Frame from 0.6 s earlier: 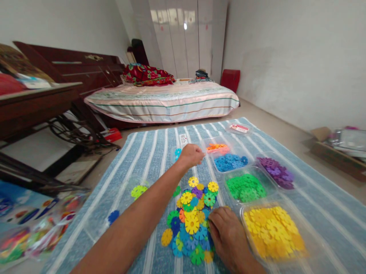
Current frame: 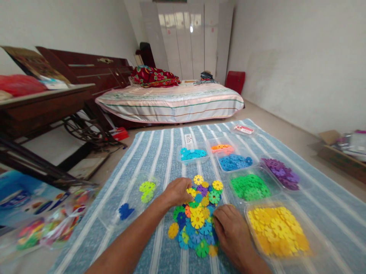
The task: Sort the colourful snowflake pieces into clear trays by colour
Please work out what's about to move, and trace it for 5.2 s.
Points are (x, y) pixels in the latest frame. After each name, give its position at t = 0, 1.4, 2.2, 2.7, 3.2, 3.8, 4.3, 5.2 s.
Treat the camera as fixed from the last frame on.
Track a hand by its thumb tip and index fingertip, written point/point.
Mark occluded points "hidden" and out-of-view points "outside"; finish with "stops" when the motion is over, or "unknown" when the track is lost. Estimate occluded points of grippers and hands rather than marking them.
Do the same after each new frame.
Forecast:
yellow snowflake piece: (217, 185) (217, 185) (217, 185) (217, 185) (217, 185) (217, 181) (225, 179) hidden
yellow-green snowflake piece: (191, 193) (179, 180) hidden hidden hidden hidden hidden hidden
left hand: (189, 199)/(189, 194) (177, 178)/(181, 177) (210, 184)/(211, 184) (214, 200)/(213, 196) (221, 179)/(219, 179) (216, 181)/(214, 182) (226, 177)/(223, 180) (201, 209)/(199, 209)

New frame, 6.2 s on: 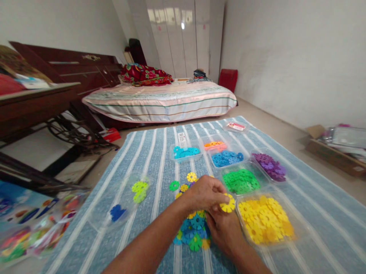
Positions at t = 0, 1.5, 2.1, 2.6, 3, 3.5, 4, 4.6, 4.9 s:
left hand: (228, 201)/(225, 200) (191, 236)/(186, 210) (194, 217)/(192, 202) (193, 209)/(194, 203) (186, 205)/(191, 207) (184, 204)/(187, 209) (194, 216)/(198, 218) (195, 215)/(196, 205) (199, 218)/(194, 201)
right hand: (209, 212)/(204, 205) (202, 220)/(200, 202) (206, 209)/(203, 199) (215, 206)/(209, 203) (212, 205)/(209, 207) (224, 208)/(219, 205) (207, 220)/(198, 209) (234, 213)/(232, 211) (221, 213)/(216, 213)

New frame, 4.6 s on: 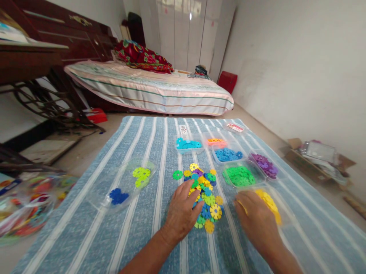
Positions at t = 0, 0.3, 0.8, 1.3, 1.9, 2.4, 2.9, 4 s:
dark blue snowflake piece: hidden hidden hidden hidden hidden hidden (201, 192) (127, 179)
left hand: (200, 202)/(200, 193) (201, 205)/(197, 190) (196, 199)/(193, 187) (192, 192)/(192, 190) (184, 188)/(187, 183) (183, 184)/(184, 179) (182, 189)/(185, 181) unknown
right hand: (237, 201)/(234, 200) (222, 202)/(216, 202) (223, 205)/(217, 205) (246, 196)/(247, 206) (198, 184)/(200, 173) (192, 204)/(184, 188) (207, 190)/(202, 189) (160, 162)/(157, 164)

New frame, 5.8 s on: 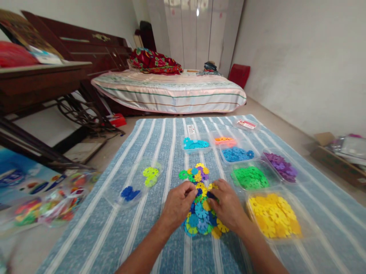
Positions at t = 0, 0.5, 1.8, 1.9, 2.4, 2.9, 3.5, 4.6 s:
left hand: (197, 191)/(195, 198) (202, 198)/(201, 197) (171, 196)/(171, 202) (181, 201)/(180, 206) (194, 204)/(193, 193) (183, 192)/(187, 191) (178, 189)/(183, 187) (176, 188)/(181, 187)
right hand: (212, 196)/(208, 194) (211, 192)/(207, 197) (207, 202)/(207, 198) (208, 201)/(207, 199) (225, 194)/(224, 197) (210, 199)/(208, 195) (205, 193)/(203, 195) (190, 189)/(190, 191)

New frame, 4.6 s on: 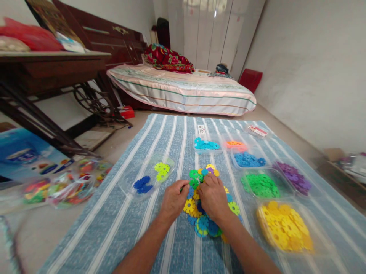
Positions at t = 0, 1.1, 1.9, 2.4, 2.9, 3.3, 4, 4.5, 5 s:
green snowflake piece: (201, 180) (237, 174) hidden hidden hidden hidden hidden hidden hidden
blue snowflake piece: hidden (189, 193) (191, 188) (244, 157) hidden hidden hidden hidden hidden
green snowflake piece: hidden hidden hidden hidden hidden hidden (191, 195) (188, 190) (265, 182)
right hand: (201, 188)/(199, 190) (236, 174)/(235, 176) (192, 192)/(194, 194) (239, 158)/(239, 157) (197, 203)/(197, 194) (199, 191)/(198, 194) (231, 212)/(231, 210) (190, 196)/(188, 188) (256, 179)/(256, 182)

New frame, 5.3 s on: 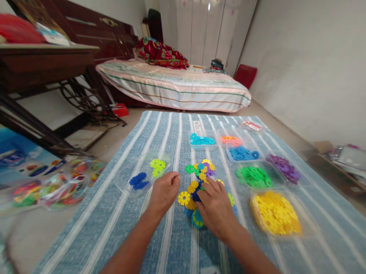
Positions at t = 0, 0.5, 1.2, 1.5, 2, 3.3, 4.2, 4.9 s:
green snowflake piece: hidden hidden (208, 185) (208, 185) (208, 185) (263, 175) hidden hidden
lime green snowflake piece: hidden hidden hidden hidden hidden (225, 201) hidden (234, 195)
left hand: (179, 178)/(182, 180) (184, 185)/(183, 193) (193, 188)/(194, 190) (196, 189)/(197, 190) (198, 189)/(198, 190) (196, 188)/(197, 190) (196, 189)/(197, 190) (205, 194)/(204, 198)
right hand: (199, 199)/(198, 197) (199, 192)/(197, 194) (279, 200)/(286, 205) (242, 200)/(241, 198) (219, 190)/(217, 194) (255, 172)/(252, 171) (219, 189)/(218, 192) (229, 190)/(226, 194)

